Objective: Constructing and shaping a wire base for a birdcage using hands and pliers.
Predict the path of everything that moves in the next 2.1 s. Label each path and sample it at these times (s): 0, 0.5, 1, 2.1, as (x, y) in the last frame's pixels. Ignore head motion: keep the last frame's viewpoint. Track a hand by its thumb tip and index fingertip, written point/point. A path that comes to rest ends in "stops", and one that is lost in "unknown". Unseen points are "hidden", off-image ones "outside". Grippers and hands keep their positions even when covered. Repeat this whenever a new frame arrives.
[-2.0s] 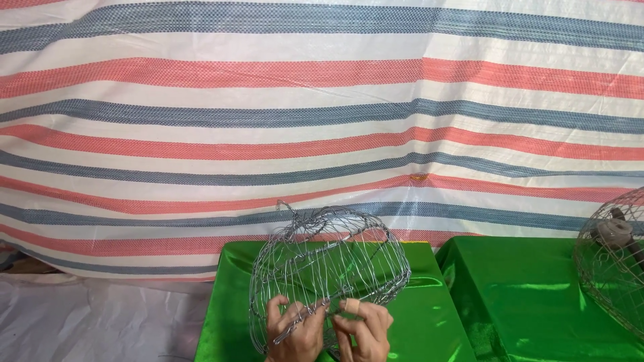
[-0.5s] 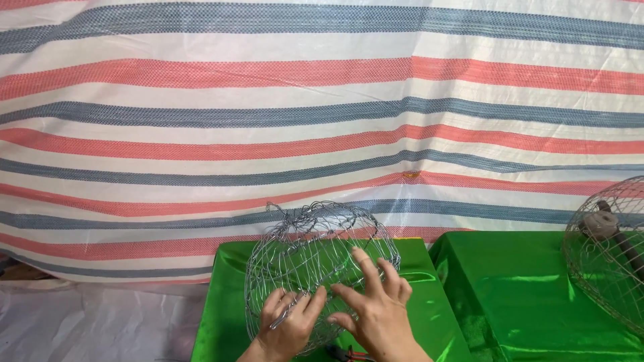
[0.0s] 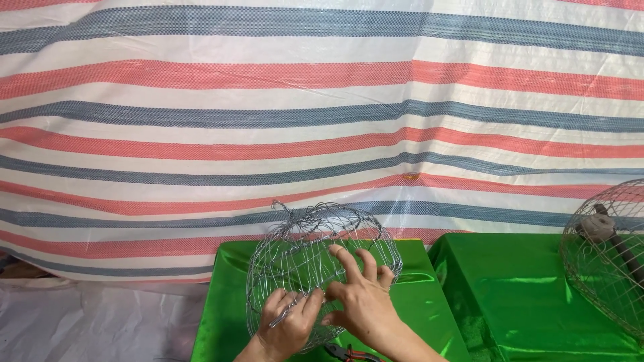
left hand: (317, 301)/(320, 289) (318, 300)/(322, 288) (318, 296)/(322, 285) (316, 287)/(318, 284)
right hand: (327, 325)/(331, 306) (325, 306)/(331, 297) (326, 287)/(333, 292) (319, 299)/(330, 292)

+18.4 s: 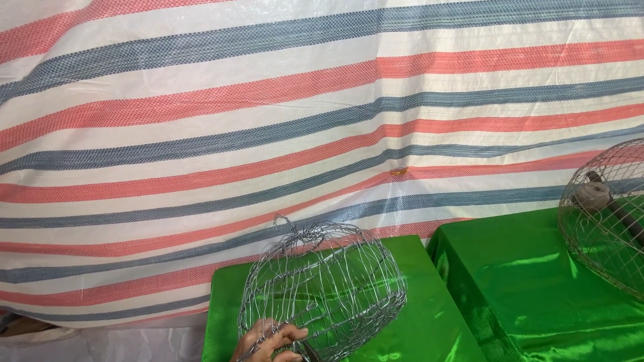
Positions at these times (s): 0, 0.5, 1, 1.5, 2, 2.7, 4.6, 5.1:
red-handled pliers: hidden hidden (328, 361) outside outside outside hidden hidden
left hand: (274, 320)/(298, 328) (291, 354)/(296, 335) (299, 341)/(294, 331) (299, 339)/(298, 336) (303, 339)/(305, 327) (297, 346)/(302, 337) (290, 353)/(304, 340) (288, 350)/(307, 337)

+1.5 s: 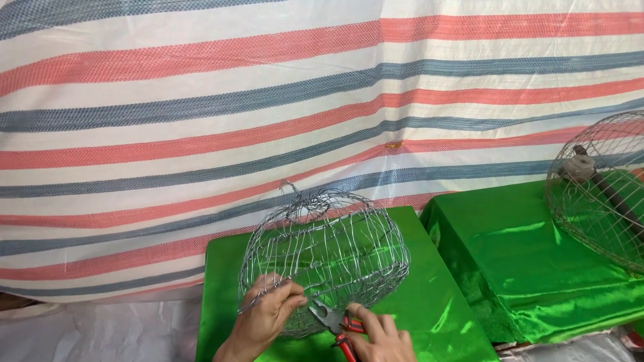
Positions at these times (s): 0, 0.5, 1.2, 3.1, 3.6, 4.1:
red-handled pliers: (341, 327) (346, 344) (343, 336) hidden hidden (331, 340)
left hand: (304, 301)/(302, 298) (308, 300)/(308, 289) (303, 306)/(307, 298) (295, 314)/(308, 301) (293, 311)/(311, 298) (292, 312)/(315, 297)
right hand: (336, 359)/(343, 339) outside/(349, 350) outside/(341, 341) unknown

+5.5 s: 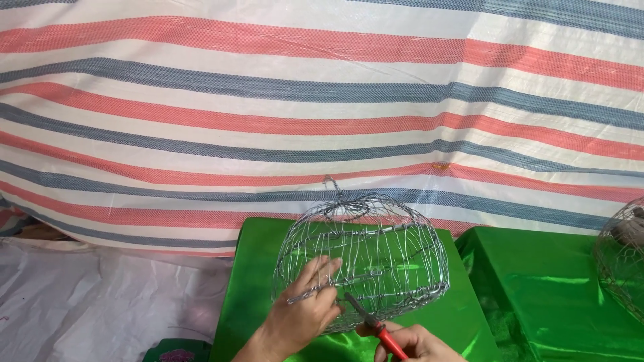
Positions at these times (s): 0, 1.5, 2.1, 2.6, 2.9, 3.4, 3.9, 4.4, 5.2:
red-handled pliers: (376, 327) (381, 297) (374, 296) (384, 334) (378, 331) (372, 335) (374, 332) (376, 328) (383, 329)
left hand: (342, 312)/(334, 293) (344, 302)/(347, 285) (343, 300)/(347, 279) (348, 297)/(353, 285) (348, 293)/(354, 283) (347, 295)/(356, 283) (347, 293)/(353, 283) (344, 295)/(353, 282) (349, 302)/(358, 288)
right hand: outside (357, 302)/(363, 306) (350, 299)/(356, 306) outside/(374, 337) outside/(367, 342) outside/(366, 338) outside/(359, 354) outside/(369, 355) outside

